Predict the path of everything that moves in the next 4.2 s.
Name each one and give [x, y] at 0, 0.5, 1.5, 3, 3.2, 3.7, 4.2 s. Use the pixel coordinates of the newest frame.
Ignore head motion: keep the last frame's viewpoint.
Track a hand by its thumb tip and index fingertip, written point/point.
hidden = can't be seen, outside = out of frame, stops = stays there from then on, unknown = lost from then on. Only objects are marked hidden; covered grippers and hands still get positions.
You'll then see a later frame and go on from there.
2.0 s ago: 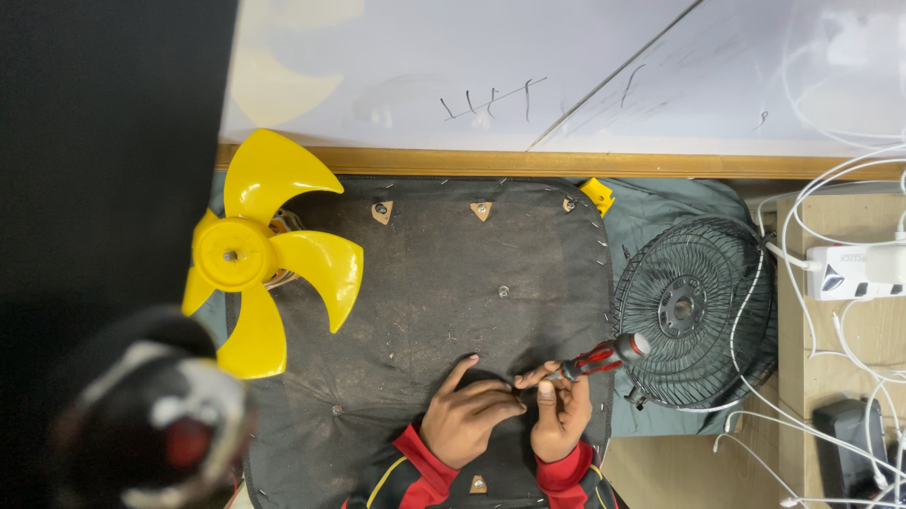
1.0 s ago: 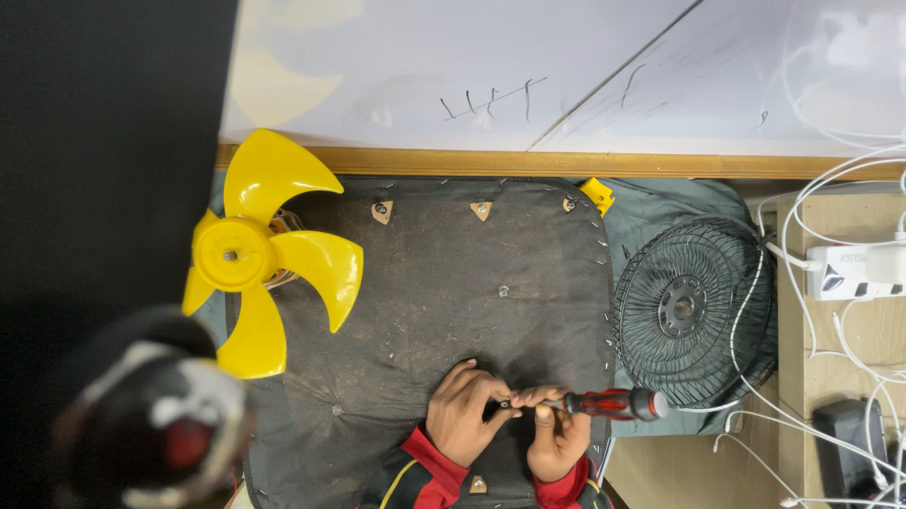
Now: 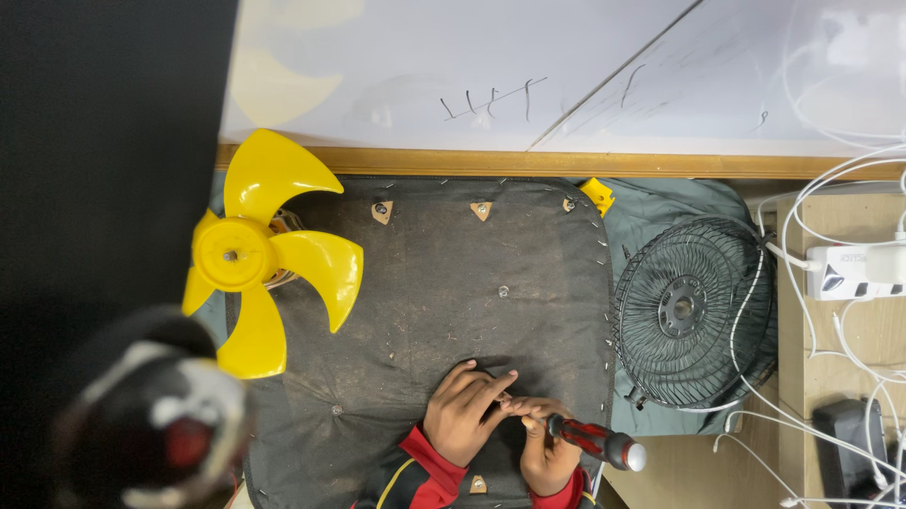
red and black screwdriver: [571, 431] [530, 449] [520, 455] [548, 438] [557, 444] [563, 448] [534, 459]
right hand: [528, 415]/[532, 411] [509, 435]/[509, 417] [506, 426]/[509, 414] [514, 423]/[513, 415] [506, 421]/[519, 414] [514, 420]/[526, 404] [513, 427]/[514, 414]

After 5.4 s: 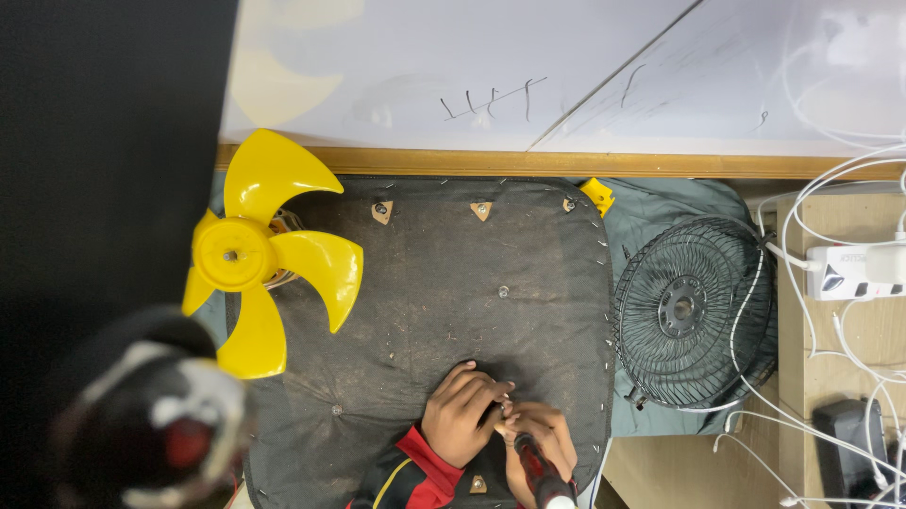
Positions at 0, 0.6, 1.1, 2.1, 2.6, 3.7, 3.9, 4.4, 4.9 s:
red and black screwdriver: [532, 457] [554, 451] [563, 458] [599, 395] [501, 308] [483, 328] stops
small dark metal part: [505, 406] [506, 406] [477, 389] [422, 357] [423, 365] [455, 373] [461, 370] stops
left hand: [501, 400]/[508, 385] [502, 403]/[506, 388] [505, 404]/[507, 390] [430, 362]/[430, 349] [420, 362]/[433, 355] [468, 390]/[455, 355] [467, 390]/[457, 351] [454, 375]/[459, 356] [456, 373]/[454, 368]
right hand: [501, 421]/[513, 420] [508, 424]/[521, 419] [521, 427]/[532, 418] [548, 393]/[565, 375] [532, 343]/[536, 331] [455, 384]/[466, 369] [462, 380]/[469, 366] stops

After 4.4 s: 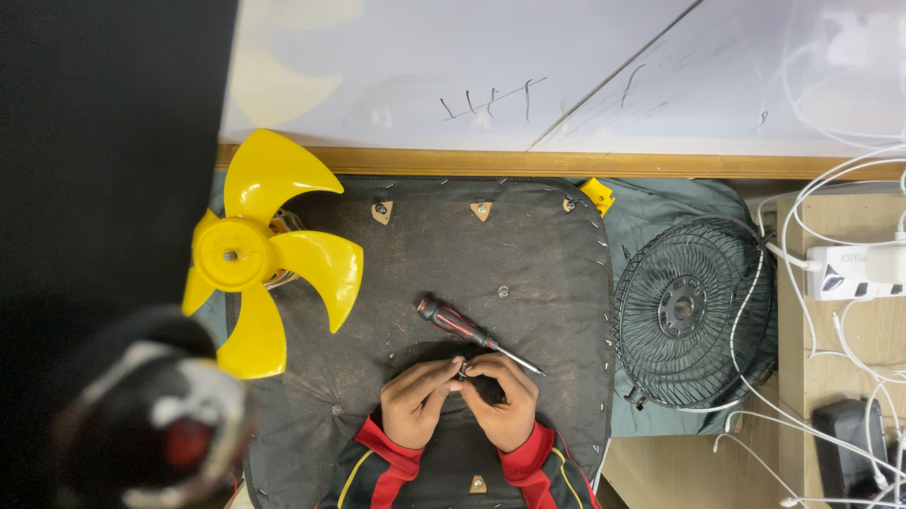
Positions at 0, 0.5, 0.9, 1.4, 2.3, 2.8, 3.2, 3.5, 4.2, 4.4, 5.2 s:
red and black screwdriver: [477, 335] [477, 335] [477, 335] [477, 335] [477, 335] [477, 335] [477, 335] [477, 335] [487, 339] [510, 340] [500, 353]
small dark metal part: [463, 372] [464, 370] [445, 368] [461, 372] [457, 377] [457, 380] [461, 376] [450, 360] [424, 324] stops
left hand: [453, 377]/[457, 357] [454, 375]/[452, 370] [447, 371]/[435, 368] [450, 379]/[455, 368] [445, 374]/[445, 353] [442, 379]/[458, 366] [459, 381]/[461, 362] [448, 376]/[446, 361] [421, 340]/[426, 329] [416, 336]/[421, 324] [417, 333]/[418, 316]
right hand: [458, 382]/[472, 369] [461, 380]/[471, 373] [465, 378]/[470, 369] [460, 379]/[464, 362] [460, 384]/[464, 364] [456, 383]/[468, 374] [467, 375]/[467, 368] [485, 371]/[488, 366] [519, 356]/[518, 351] [533, 354]/[526, 355] [518, 367]/[521, 367]

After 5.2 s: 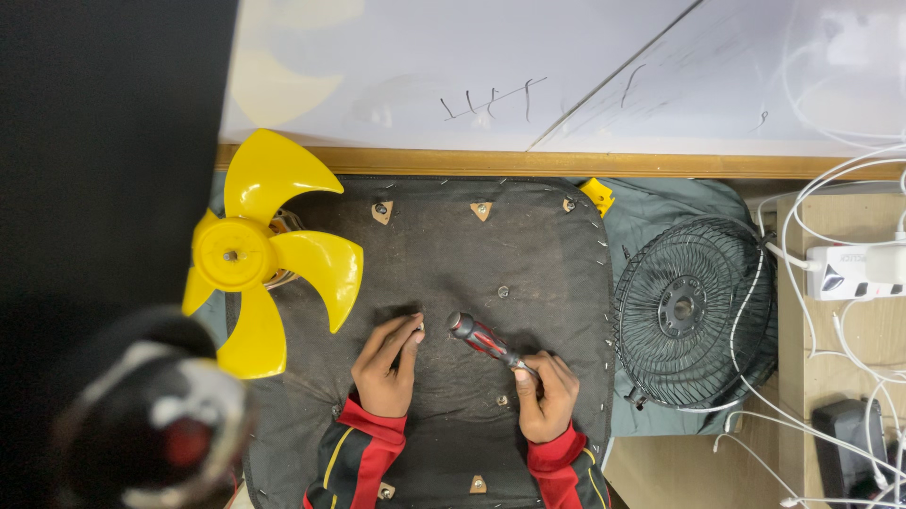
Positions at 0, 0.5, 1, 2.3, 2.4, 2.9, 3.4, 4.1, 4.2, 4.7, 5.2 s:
red and black screwdriver: [500, 352] [480, 364] [473, 366] [469, 348] [473, 352] [474, 372] [466, 358] [514, 362] [565, 345] [549, 354] [539, 351]
left hand: [417, 332]/[418, 315] [419, 332]/[392, 296] [423, 335]/[399, 300] [420, 332]/[402, 301] [419, 332]/[402, 302] [417, 333]/[401, 299] [418, 330]/[386, 295] [420, 331]/[405, 303] [422, 329]/[417, 314] [422, 328]/[416, 314] [408, 339]/[403, 308]
right hand: [518, 367]/[521, 367] [502, 377]/[507, 371] [495, 378]/[503, 372] [496, 370]/[501, 365] [500, 373]/[503, 370] [497, 381]/[505, 376] [492, 377]/[500, 372] [532, 376]/[529, 372] [552, 368]/[542, 365] [494, 345]/[493, 343] [491, 344]/[488, 342]

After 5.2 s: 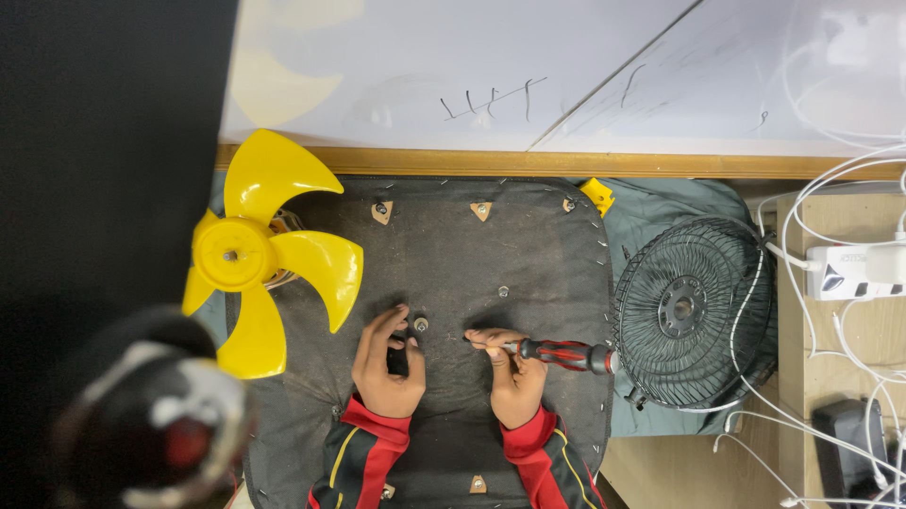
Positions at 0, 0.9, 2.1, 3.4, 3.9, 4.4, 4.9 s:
red and black screwdriver: [539, 351] [538, 346] [535, 342] [531, 337] [498, 326] [474, 356] [472, 348]
small dark metal part: [420, 324] [395, 329] hidden hidden [420, 326] [418, 322] hidden
left hand: [408, 339]/[404, 308] [391, 336]/[387, 325] [412, 338]/[417, 323] [405, 336]/[422, 317] [416, 330]/[386, 294] [417, 332]/[372, 291] [415, 331]/[372, 291]
right hand: [491, 344]/[488, 342] [489, 343]/[485, 341] [486, 345]/[482, 342] [484, 345]/[482, 343] [484, 351]/[481, 349] [510, 369]/[506, 364] [514, 370]/[511, 364]

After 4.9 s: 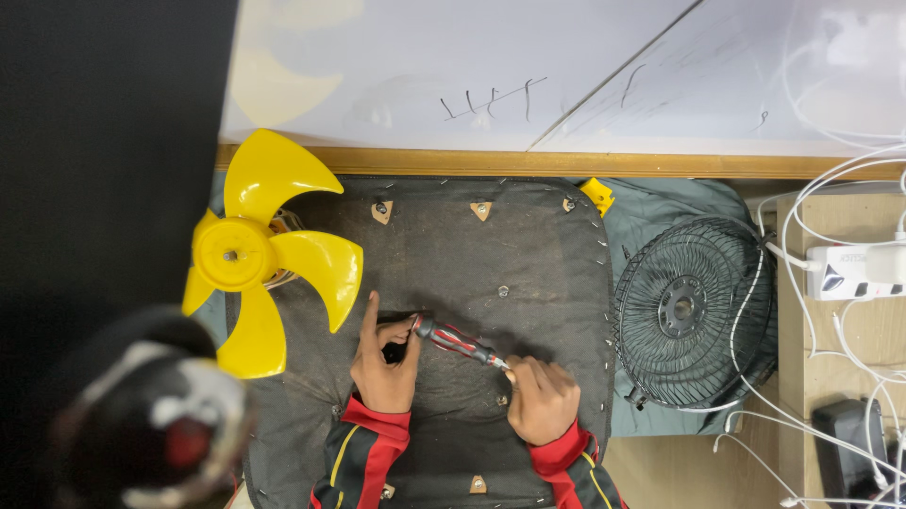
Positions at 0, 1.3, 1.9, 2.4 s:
red and black screwdriver: [471, 349] [478, 344] [592, 349] [568, 336]
small dark metal part: hidden [416, 324] [404, 338] [381, 357]
left hand: [415, 332]/[371, 292] [415, 331]/[388, 302] [407, 338]/[401, 321] [387, 359]/[382, 350]
right hand: [514, 371]/[511, 365] [513, 367]/[513, 360] [546, 362]/[554, 359] [559, 370]/[551, 371]

